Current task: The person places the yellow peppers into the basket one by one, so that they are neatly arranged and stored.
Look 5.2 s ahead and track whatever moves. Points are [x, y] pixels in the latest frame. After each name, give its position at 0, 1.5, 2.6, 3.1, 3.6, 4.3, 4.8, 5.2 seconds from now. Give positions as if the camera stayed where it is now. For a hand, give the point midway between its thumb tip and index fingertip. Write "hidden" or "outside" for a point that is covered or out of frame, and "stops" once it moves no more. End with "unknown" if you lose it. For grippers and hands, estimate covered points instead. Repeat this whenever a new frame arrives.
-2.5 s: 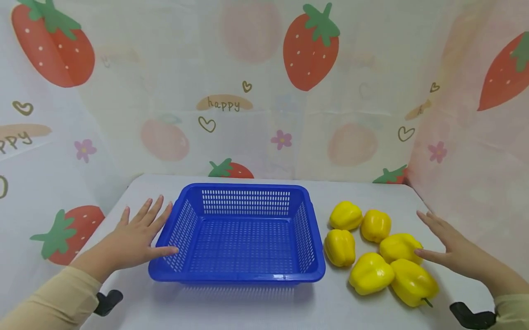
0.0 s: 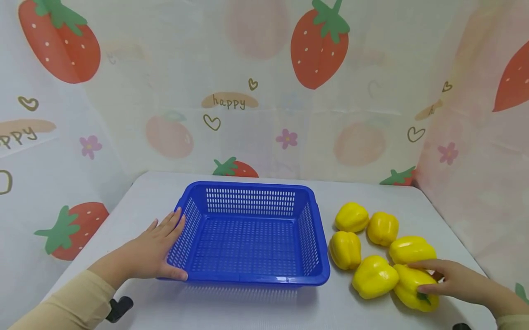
yellow bell pepper: [415, 288] [404, 258] [404, 257] [403, 257] [407, 253] [407, 230] [391, 211] [374, 199]
right hand: [400, 268] [394, 242] [394, 250] [394, 250] [397, 245] [397, 223] [382, 208] [365, 197]

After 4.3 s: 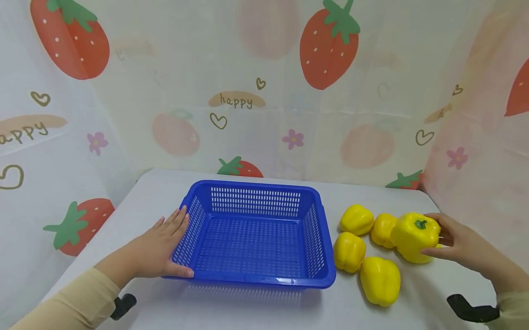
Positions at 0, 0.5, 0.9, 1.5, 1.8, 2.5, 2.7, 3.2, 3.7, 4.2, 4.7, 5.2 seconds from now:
yellow bell pepper: [415, 235] [400, 215] [382, 202] [351, 196] [332, 193] [292, 197] [283, 198] [256, 203] [239, 212] [230, 224] [225, 232] [221, 232]
right hand: [405, 227] [390, 212] [373, 200] [345, 194] [327, 192] [290, 196] [281, 197] [257, 202] [242, 207] [234, 216] [230, 222] [226, 220]

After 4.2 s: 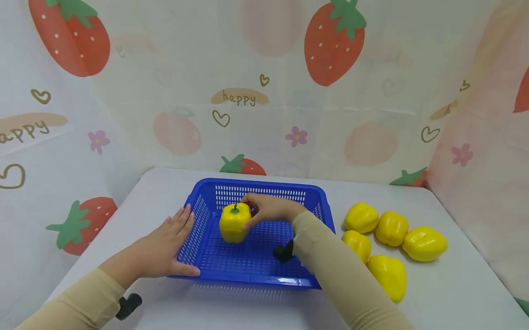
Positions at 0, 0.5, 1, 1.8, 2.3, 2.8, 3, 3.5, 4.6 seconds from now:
yellow bell pepper: [235, 223] [229, 231] [226, 231] [225, 227] [224, 227] [226, 223] stops
right hand: [239, 215] [234, 221] [230, 218] [233, 214] [229, 217] [230, 213] [230, 211] [233, 204] [249, 184]

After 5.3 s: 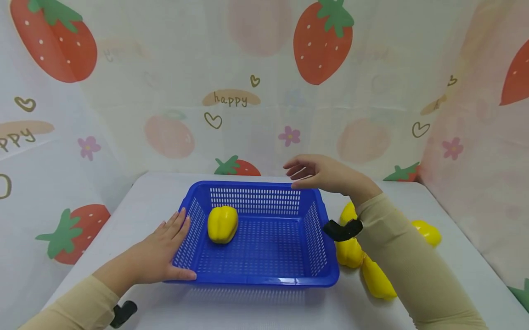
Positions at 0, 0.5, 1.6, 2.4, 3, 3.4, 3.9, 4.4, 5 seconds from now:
yellow bell pepper: [378, 280] [378, 280] [378, 280] [378, 280] [382, 275] [382, 275] [382, 275] [382, 277] [386, 272]
right hand: [283, 178] [320, 181] [368, 207] [375, 239] [373, 251] [375, 254] [375, 259] [377, 262] [378, 255]

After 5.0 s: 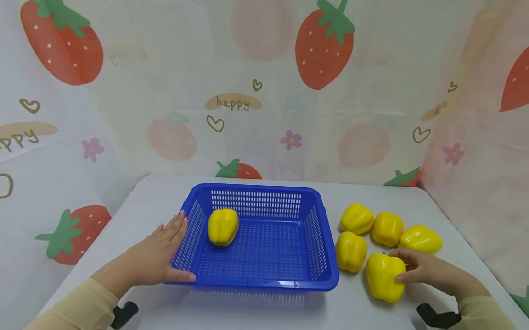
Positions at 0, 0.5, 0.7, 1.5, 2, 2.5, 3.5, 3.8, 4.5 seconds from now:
yellow bell pepper: [385, 277] [395, 264] [394, 257] [383, 228] [372, 215] [356, 208] [310, 200] [301, 199] [271, 207]
right hand: [378, 260] [388, 250] [388, 244] [376, 218] [367, 206] [351, 198] [307, 192] [298, 193] [271, 201]

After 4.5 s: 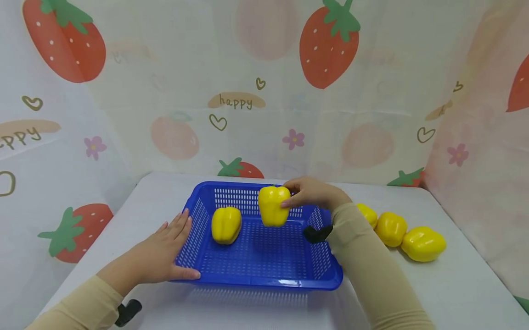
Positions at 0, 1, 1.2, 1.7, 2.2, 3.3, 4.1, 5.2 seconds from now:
yellow bell pepper: [274, 206] [257, 224] stops
right hand: [274, 200] [257, 216] [257, 217] [259, 214] [259, 214] [279, 194] [313, 191] [354, 208]

